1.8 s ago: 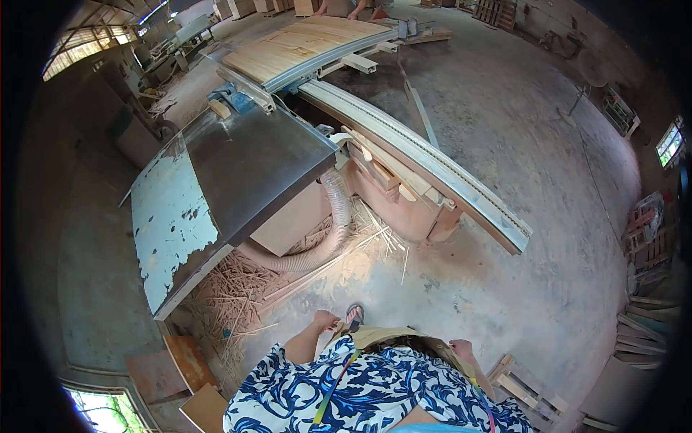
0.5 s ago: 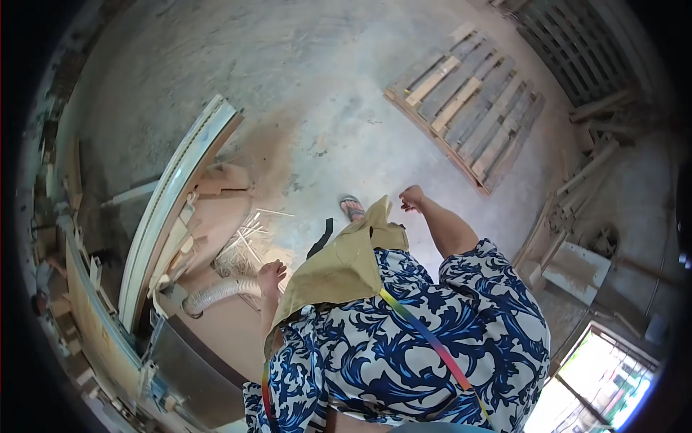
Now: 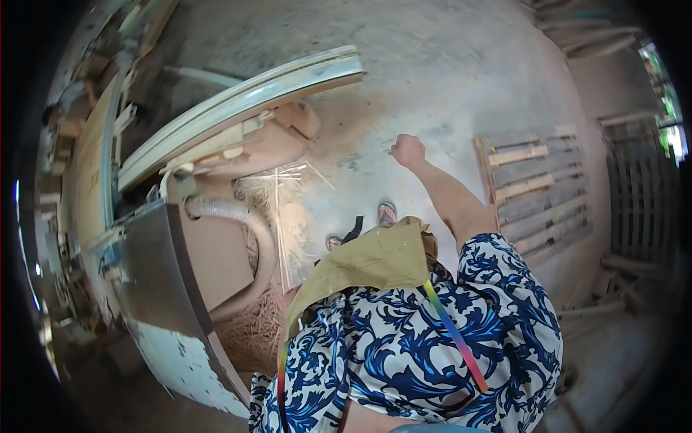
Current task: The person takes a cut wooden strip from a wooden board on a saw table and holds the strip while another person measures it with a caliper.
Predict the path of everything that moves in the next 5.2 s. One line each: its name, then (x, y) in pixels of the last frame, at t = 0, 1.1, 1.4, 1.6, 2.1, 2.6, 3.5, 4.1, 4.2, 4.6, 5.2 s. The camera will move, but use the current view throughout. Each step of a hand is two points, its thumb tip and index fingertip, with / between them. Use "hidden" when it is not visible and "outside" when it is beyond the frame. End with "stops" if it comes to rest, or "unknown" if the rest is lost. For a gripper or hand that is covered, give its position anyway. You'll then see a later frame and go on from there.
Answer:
left hand: (311, 291)/(308, 289) (305, 283)/(308, 286) (300, 279)/(305, 283) (306, 289)/(311, 293) (297, 298)/(301, 300) (299, 278)/(303, 281) (298, 269)/(301, 271) (276, 266)/(279, 268) (283, 268)/(285, 270) (294, 271)/(297, 273) (297, 272)/(299, 273)
right hand: (401, 147)/(407, 148) (392, 200)/(399, 198) (378, 197)/(386, 199) (368, 199)/(375, 201) (341, 202)/(348, 205) (351, 172)/(358, 173) (370, 149)/(374, 150) (339, 160)/(342, 162) (341, 161)/(345, 163) (349, 157)/(353, 159) (348, 157)/(351, 157)

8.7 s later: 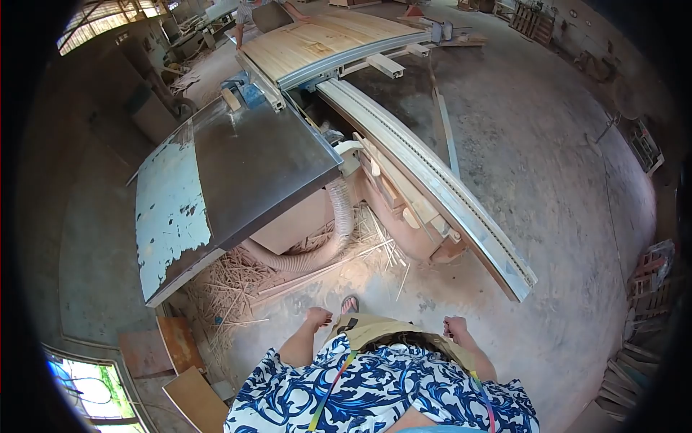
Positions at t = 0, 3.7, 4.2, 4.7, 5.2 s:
left hand: (337, 313)/(337, 315) (338, 318)/(338, 319) (341, 322)/(342, 324) (349, 344)/(349, 346) (347, 347)/(347, 348)

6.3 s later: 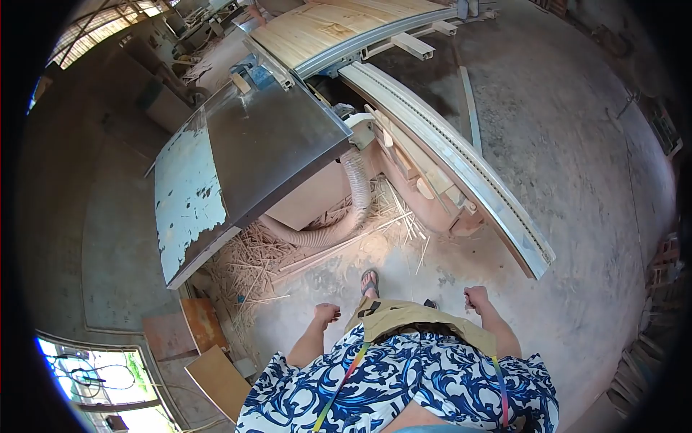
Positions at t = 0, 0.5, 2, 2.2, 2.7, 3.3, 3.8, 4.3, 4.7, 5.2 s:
left hand: (345, 308)/(344, 309) (350, 303)/(350, 304) (350, 299)/(350, 302) (350, 296)/(351, 299) (346, 294)/(346, 297) (334, 262)/(334, 265) (318, 227)/(319, 230) (282, 152)/(295, 159) (291, 117)/(300, 125) (289, 189)/(287, 197)
right hand: (472, 290)/(472, 295) (476, 293)/(476, 298) (473, 301)/(474, 305) (472, 299)/(475, 305) (470, 294)/(471, 298) (459, 269)/(459, 273) (438, 256)/(439, 260) (413, 238)/(413, 244) (401, 227)/(400, 235) (392, 230)/(396, 230)

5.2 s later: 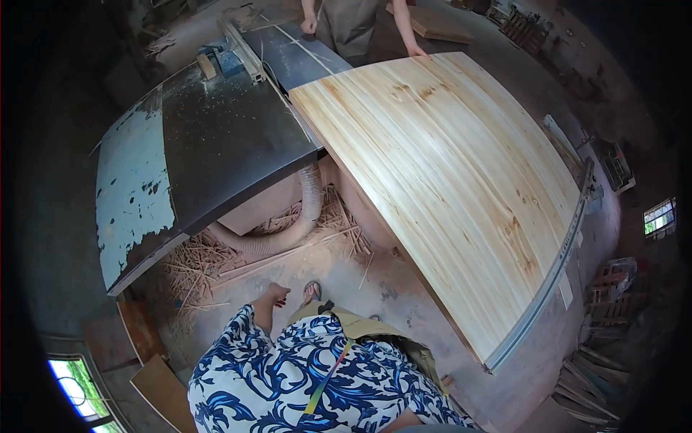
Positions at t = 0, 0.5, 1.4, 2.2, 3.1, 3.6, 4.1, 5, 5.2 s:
left hand: (297, 290)/(293, 296) (309, 273)/(307, 278) (295, 293)/(293, 299) (302, 292)/(300, 297) (301, 294)/(298, 298) (299, 295)/(298, 299) (300, 298)/(298, 303) stops
right hand: (410, 346)/(413, 345) (393, 291)/(395, 295) (475, 224)/(468, 236) (473, 223)/(467, 236) (473, 227)/(468, 240) stops

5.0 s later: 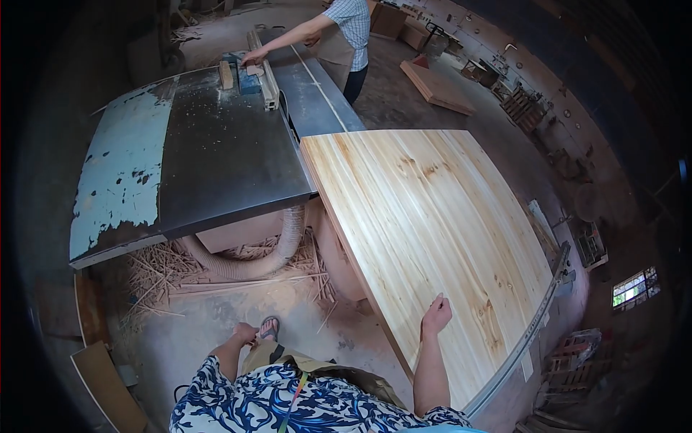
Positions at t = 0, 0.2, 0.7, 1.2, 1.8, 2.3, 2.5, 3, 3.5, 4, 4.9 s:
left hand: (264, 330)/(262, 336) (264, 332)/(262, 337) (263, 329)/(261, 334) (264, 328)/(262, 332) (265, 327)/(262, 331) (265, 329)/(262, 332) (267, 330)/(264, 333) (320, 315)/(322, 325) (355, 334)/(379, 350) (359, 415)/(377, 380) outside

